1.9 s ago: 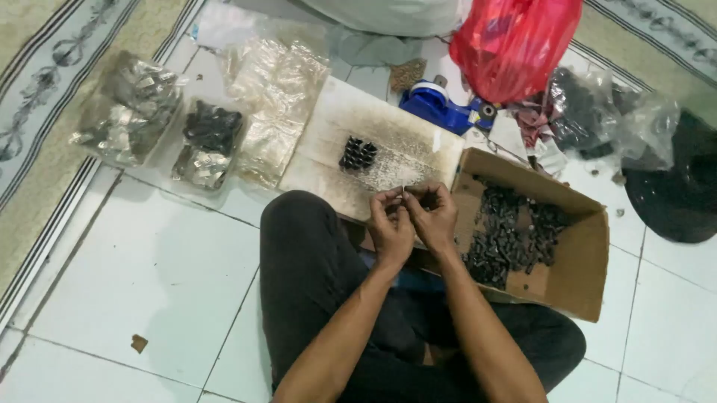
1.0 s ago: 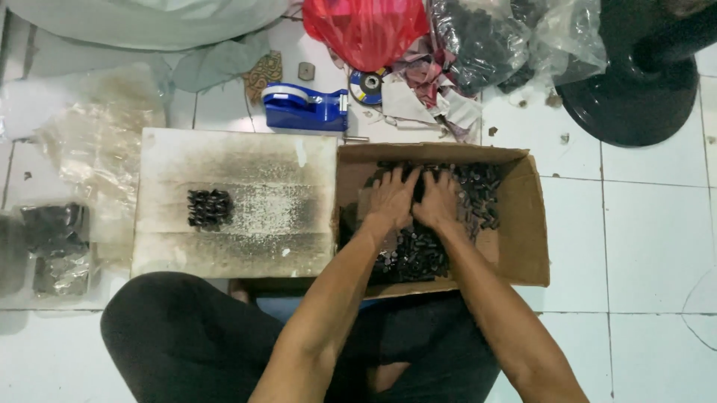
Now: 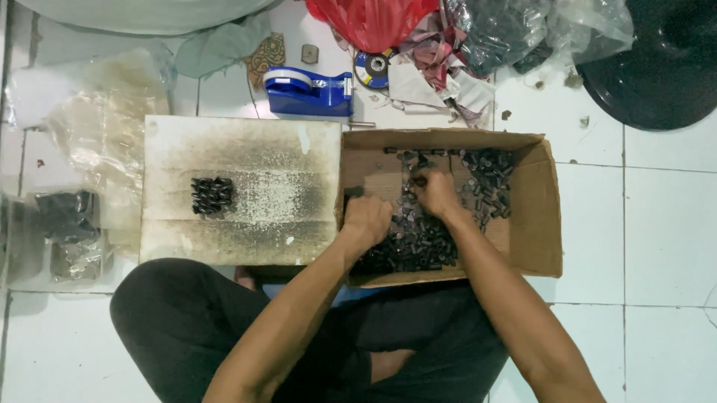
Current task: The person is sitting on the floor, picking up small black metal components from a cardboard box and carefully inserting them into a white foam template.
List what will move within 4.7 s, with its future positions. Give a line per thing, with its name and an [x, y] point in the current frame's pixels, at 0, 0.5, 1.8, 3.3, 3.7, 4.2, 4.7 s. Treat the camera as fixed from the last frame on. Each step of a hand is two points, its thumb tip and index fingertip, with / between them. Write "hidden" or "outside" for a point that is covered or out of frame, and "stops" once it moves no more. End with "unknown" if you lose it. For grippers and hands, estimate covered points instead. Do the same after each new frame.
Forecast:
small black metal component: hidden hidden hidden [330, 214] [314, 225] [297, 210] [226, 196]
left hand: [378, 212]/[375, 219] [377, 218]/[374, 224] [401, 187]/[407, 183] [327, 220]/[321, 209] [312, 228]/[307, 218] [295, 218]/[292, 210] [240, 226]/[215, 204]
right hand: [414, 187]/[412, 178] [419, 242]/[425, 235] [416, 200]/[414, 192] [334, 223]/[339, 215] [320, 237]/[313, 231] [298, 224]/[299, 209] [229, 201]/[230, 189]

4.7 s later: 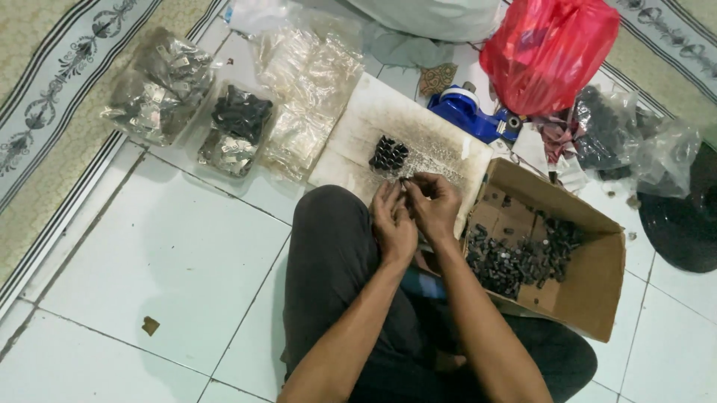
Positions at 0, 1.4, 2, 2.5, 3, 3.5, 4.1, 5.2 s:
small black metal component: hidden hidden hidden hidden [505, 233] [523, 231] [520, 232] [460, 200]
left hand: [402, 209]/[384, 182] [450, 234]/[460, 224] [498, 247]/[496, 235] [495, 236]/[494, 234] [486, 236]/[490, 227] [530, 232]/[521, 222] [524, 239]/[518, 234] [456, 205]/[447, 197]
right hand: [407, 185]/[415, 176] [497, 230]/[505, 228] [517, 243]/[518, 241] [517, 219]/[520, 218] [509, 241]/[512, 235] [536, 232]/[541, 228] [533, 238]/[537, 233] [465, 205]/[468, 200]

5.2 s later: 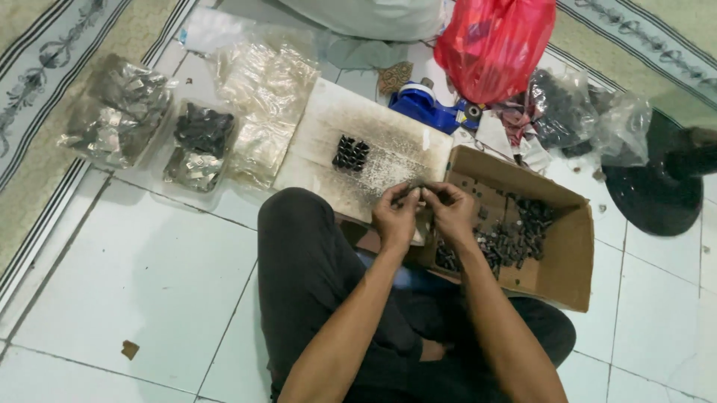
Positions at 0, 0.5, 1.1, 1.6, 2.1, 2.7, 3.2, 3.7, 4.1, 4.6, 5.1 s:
small black metal component: [421, 189] [366, 154] [362, 152] [366, 146] stops
small black metal component: hidden hidden hidden hidden hidden hidden [489, 207] [502, 208] [489, 209] [459, 207] [430, 182]
left hand: [414, 193]/[406, 187] [370, 188]/[364, 165] [374, 192]/[363, 165] [390, 187]/[387, 170] [463, 206]/[466, 209] [459, 223]/[458, 219] [479, 213]/[476, 208] [495, 210]/[488, 205] [485, 210]/[481, 205] [456, 208]/[454, 202] [426, 188]/[422, 182]
right hand: [425, 192]/[427, 187] [371, 155]/[375, 141] [364, 154]/[366, 136] [444, 156]/[451, 142] [469, 219]/[473, 214] [492, 209]/[495, 209] [484, 212]/[487, 209] [503, 211]/[507, 207] [489, 213]/[493, 210] [461, 213]/[462, 208] [430, 189]/[434, 182]

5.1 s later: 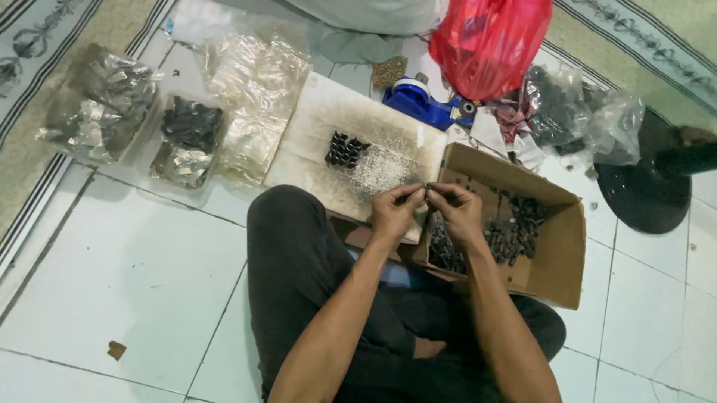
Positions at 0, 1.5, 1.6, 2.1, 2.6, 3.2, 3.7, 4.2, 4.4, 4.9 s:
small black metal component: [427, 188] [354, 151] [354, 151] hidden hidden hidden hidden hidden hidden hidden
small black metal component: hidden hidden hidden hidden hidden hidden [483, 213] [470, 203] [455, 200] [433, 200]
left hand: [423, 194]/[419, 187] [366, 192]/[362, 171] [366, 191]/[361, 172] [438, 208]/[441, 198] [450, 226]/[448, 227] [437, 232]/[435, 232] [477, 226]/[473, 213] [465, 209]/[461, 201] [452, 208]/[451, 199] [430, 203]/[430, 195]
right hand: [427, 195]/[431, 187] [367, 158]/[374, 143] [380, 156]/[389, 142] [484, 202]/[492, 198] [450, 218]/[449, 213] [457, 222]/[464, 214] [481, 215]/[487, 212] [468, 205]/[476, 200] [456, 203]/[461, 198] [439, 206]/[437, 198]

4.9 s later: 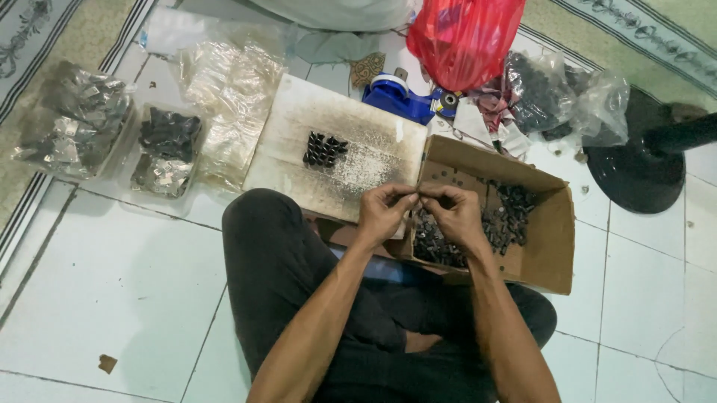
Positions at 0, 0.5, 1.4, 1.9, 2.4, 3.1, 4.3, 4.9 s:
small black metal component: [418, 194] [407, 184] [339, 159] [334, 156] hidden hidden hidden hidden
left hand: [415, 196]/[414, 188] [399, 189]/[399, 180] [346, 194]/[339, 171] [347, 192]/[338, 172] [361, 201]/[362, 180] [449, 218]/[448, 215] [457, 199]/[450, 191] [462, 195]/[458, 188]
right hand: [425, 199]/[422, 191] [412, 191]/[412, 178] [344, 161]/[348, 157] [339, 158]/[345, 155] [421, 150]/[418, 167] [448, 214]/[448, 208] [445, 237]/[445, 232] [454, 232]/[455, 227]

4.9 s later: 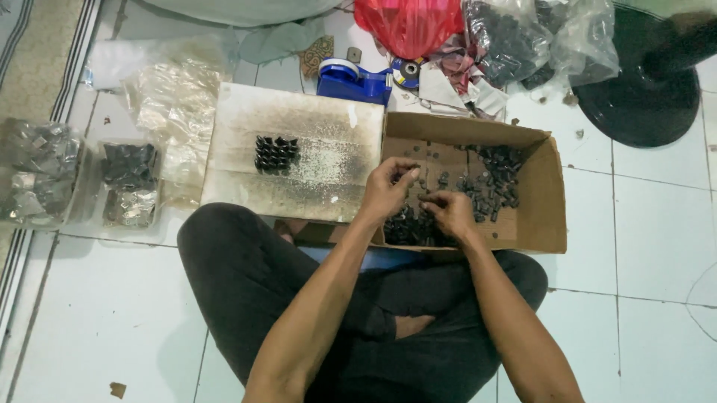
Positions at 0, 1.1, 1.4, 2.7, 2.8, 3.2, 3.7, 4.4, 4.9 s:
small black metal component: [423, 198] [375, 184] [378, 191] [310, 169] [293, 165] [280, 161] [281, 162] hidden hidden
left hand: [414, 171]/[412, 164] [370, 188]/[366, 179] [369, 196]/[367, 185] [301, 175]/[293, 167] [287, 180]/[279, 169] [286, 189]/[285, 178] [288, 188]/[287, 177] [353, 189]/[355, 181] [417, 194]/[416, 187]
right hand: [425, 208]/[425, 202] [383, 188]/[380, 183] [387, 196]/[384, 191] [318, 171]/[321, 164] [304, 167]/[307, 158] [288, 161]/[292, 159] [298, 164]/[291, 163] [428, 175]/[433, 173] [423, 195]/[427, 193]

